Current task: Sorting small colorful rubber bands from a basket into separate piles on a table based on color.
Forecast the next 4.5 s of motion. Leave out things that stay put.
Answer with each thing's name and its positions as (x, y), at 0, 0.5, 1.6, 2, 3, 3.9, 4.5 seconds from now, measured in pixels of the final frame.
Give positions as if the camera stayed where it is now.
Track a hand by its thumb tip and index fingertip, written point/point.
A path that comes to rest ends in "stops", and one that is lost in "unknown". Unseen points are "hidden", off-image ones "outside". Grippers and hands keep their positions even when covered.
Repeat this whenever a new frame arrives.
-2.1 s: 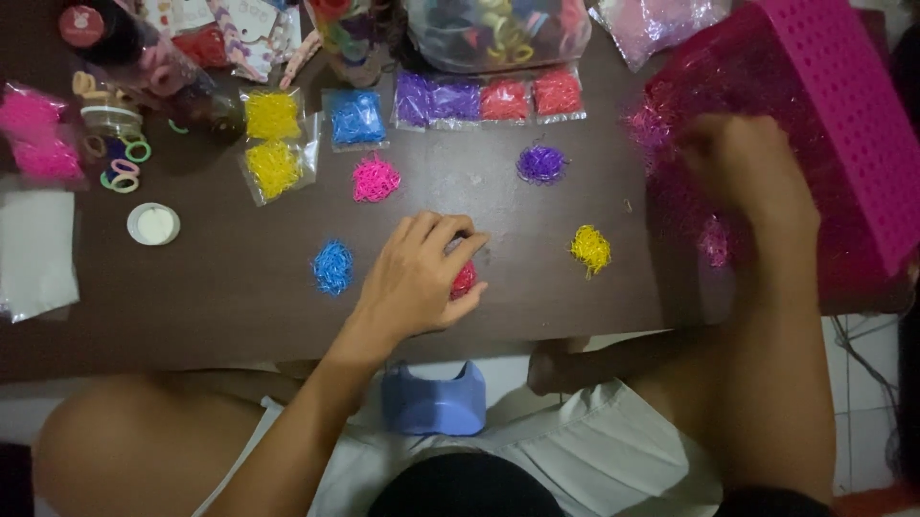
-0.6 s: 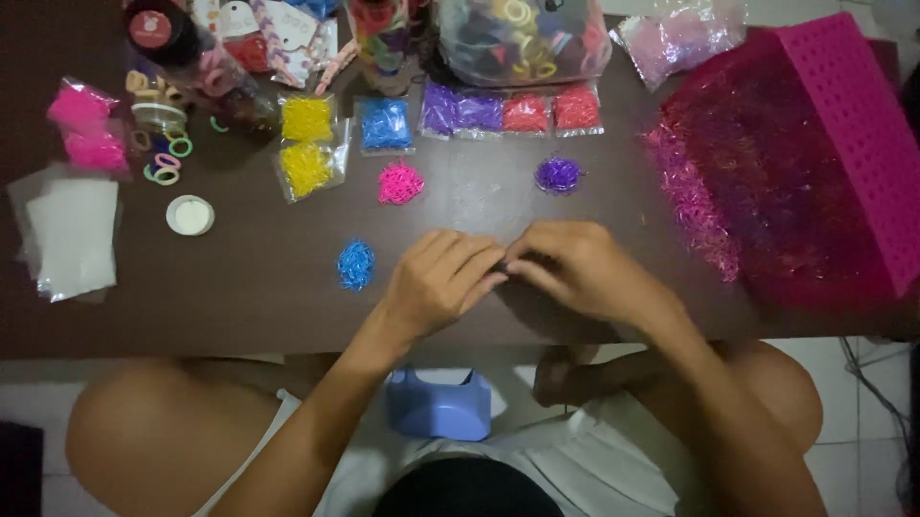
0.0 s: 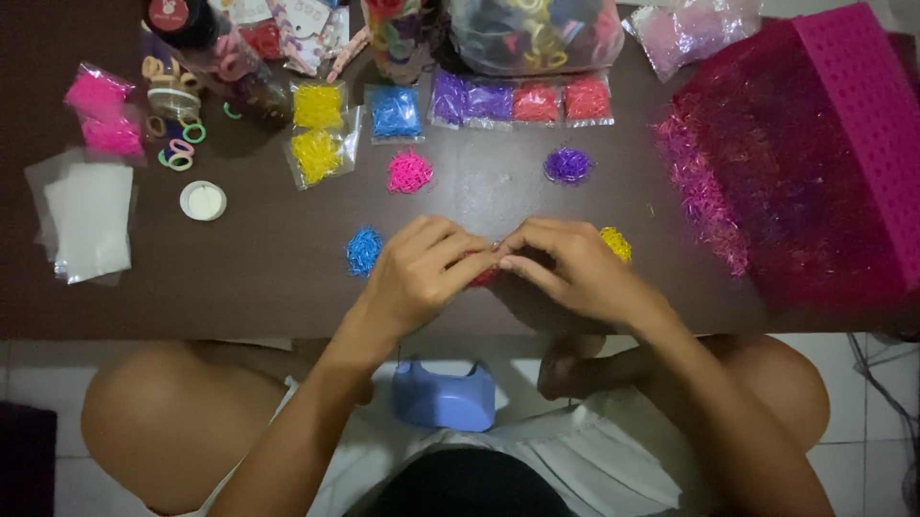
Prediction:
small blue plastic stool: (444, 398) (442, 397) (441, 403) (467, 397) stops
left hand: (500, 257)/(491, 260) (368, 245)/(360, 242) (403, 208)/(397, 180) (462, 212)/(473, 205) (477, 227)/(490, 211) (476, 226)/(488, 212) (495, 215)/(501, 191)
right hand: (503, 260)/(499, 258) (461, 411)/(437, 384) (476, 415)/(483, 419) (678, 146)/(655, 121) (711, 166)/(699, 150) (672, 123)/(669, 113) (612, 173)/(612, 152)

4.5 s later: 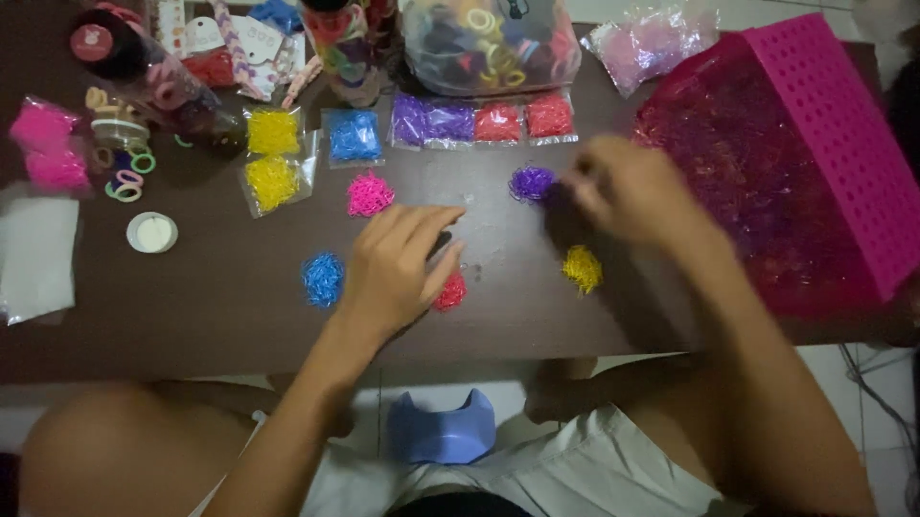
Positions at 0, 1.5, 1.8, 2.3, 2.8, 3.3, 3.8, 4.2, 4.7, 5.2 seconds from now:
left hand: (458, 238)/(463, 214) (430, 208)/(433, 198) (468, 249)/(466, 233) (470, 252)/(467, 235) (470, 251)/(467, 232) (474, 254)/(472, 252) (465, 244)/(465, 246) (468, 253)/(470, 254) (475, 257)/(474, 251) (476, 261)/(473, 252)
right hand: (582, 191)/(580, 169) (653, 137)/(651, 133) (633, 127)/(618, 112) (628, 121)/(626, 119) (594, 144)/(594, 132) (487, 260)/(480, 252) (649, 151)/(654, 140) (483, 266)/(478, 263) (505, 235)/(497, 231) (569, 164)/(561, 159)

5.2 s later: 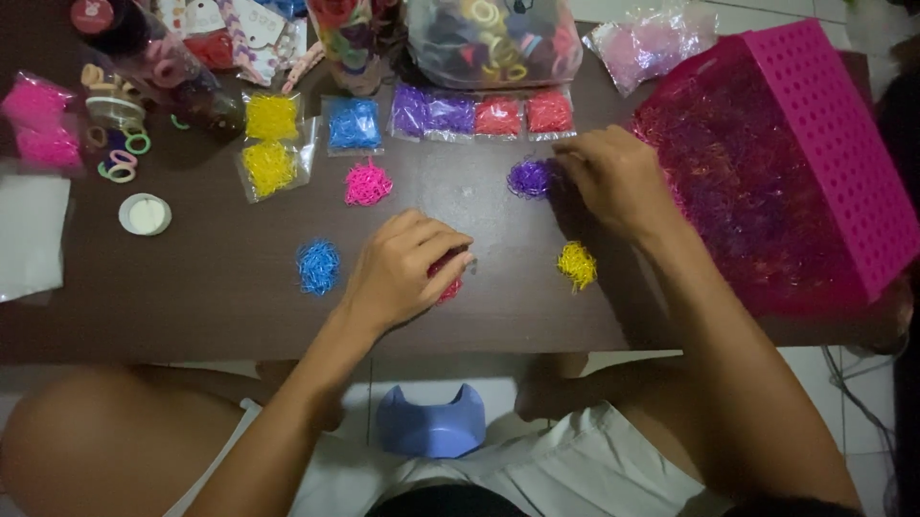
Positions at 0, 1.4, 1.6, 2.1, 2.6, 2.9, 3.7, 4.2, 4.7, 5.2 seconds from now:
left hand: (471, 253)/(468, 244) (474, 252)/(471, 246) (474, 254)/(472, 248) (473, 311)/(473, 268) (468, 279)/(466, 263) (466, 276)/(466, 261) (465, 283)/(466, 261) (463, 280)/(464, 257) (460, 269)/(452, 215) (469, 297)/(474, 268)
right hand: (565, 160)/(557, 155) (618, 235)/(627, 219) (602, 242)/(601, 231) (528, 280)/(540, 244) (635, 198)/(634, 187) (648, 166)/(654, 157) (622, 141)/(634, 134) (628, 156)/(638, 154) (501, 236)/(506, 231) (593, 203)/(592, 192)

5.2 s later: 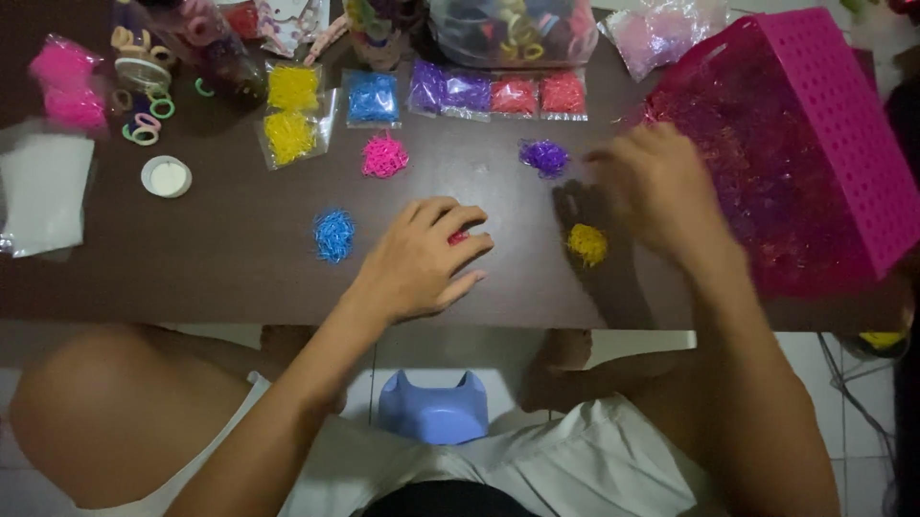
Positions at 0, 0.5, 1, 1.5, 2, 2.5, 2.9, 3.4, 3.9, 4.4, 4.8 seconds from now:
right hand: (606, 182)/(606, 172) (680, 165)/(666, 154) (680, 138)/(668, 129) (702, 135)/(678, 126) (679, 182)/(667, 160) (707, 153)/(699, 146) (717, 195)/(698, 178) (693, 198)/(693, 177) (679, 185)/(677, 172) (643, 182)/(644, 171) (637, 183)/(647, 169)

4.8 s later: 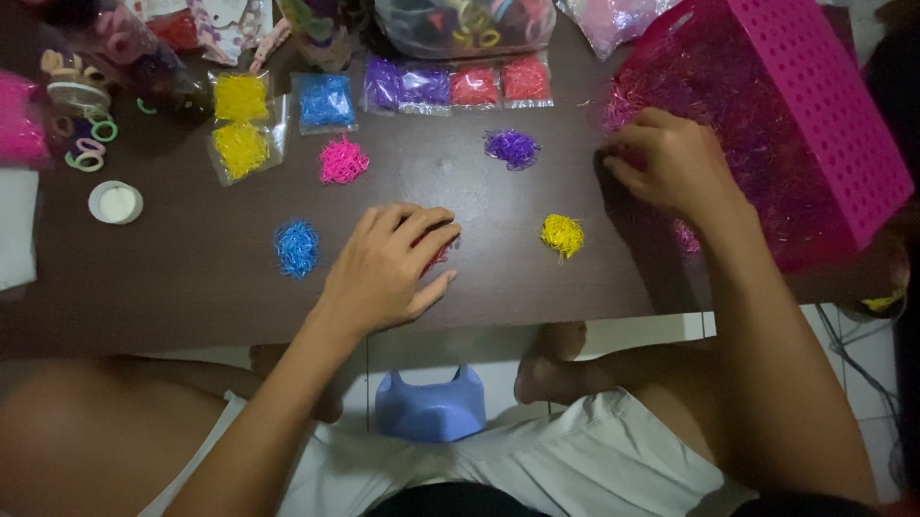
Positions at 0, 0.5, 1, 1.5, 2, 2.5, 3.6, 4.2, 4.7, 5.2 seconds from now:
left hand: (451, 271)/(457, 230) (447, 265)/(447, 210) (439, 246)/(435, 242) (303, 229)/(287, 232) (291, 247)/(285, 229) (395, 223)/(406, 209) (417, 229)/(421, 208) (463, 261)/(461, 254) (465, 263)/(460, 260) (337, 154)/(327, 149)
right hand: (610, 166)/(619, 151) (575, 164)/(579, 155) (447, 246)/(441, 240) (534, 172)/(529, 161) (677, 141)/(673, 119) (613, 139)/(623, 127) (570, 162)/(567, 148) (476, 257)/(468, 247) (477, 256)/(470, 249) (554, 188)/(554, 166)

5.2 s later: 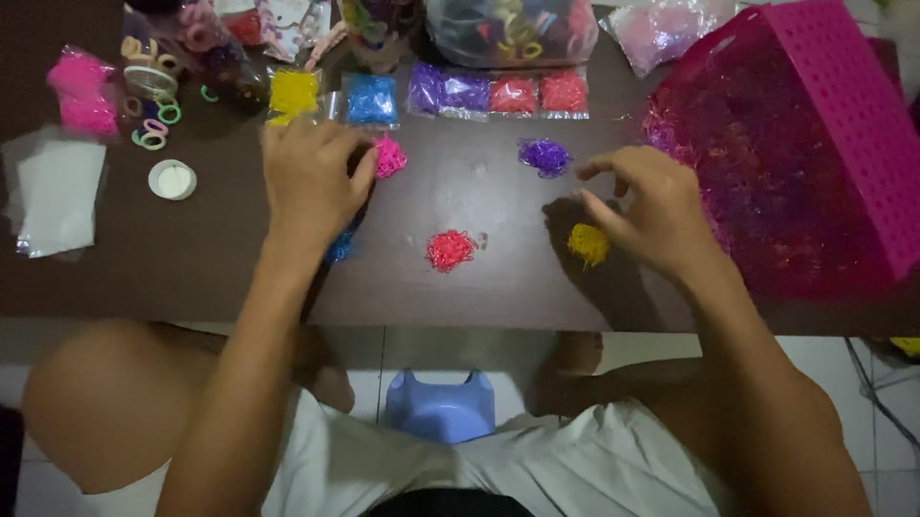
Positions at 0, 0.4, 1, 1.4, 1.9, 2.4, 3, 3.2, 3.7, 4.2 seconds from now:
left hand: (375, 150)/(366, 144) (407, 160)/(379, 129) (406, 175)/(386, 135) (426, 179)/(406, 135) (484, 268)/(486, 236) stops
right hand: (581, 197)/(583, 176) (578, 190)/(578, 173) (576, 195)/(573, 180) (629, 169)/(619, 148) (643, 156)/(652, 139) (623, 137)/(636, 129) (616, 131)/(633, 122) (596, 143)/(612, 137) (554, 141)/(561, 137) (637, 117)/(638, 107)

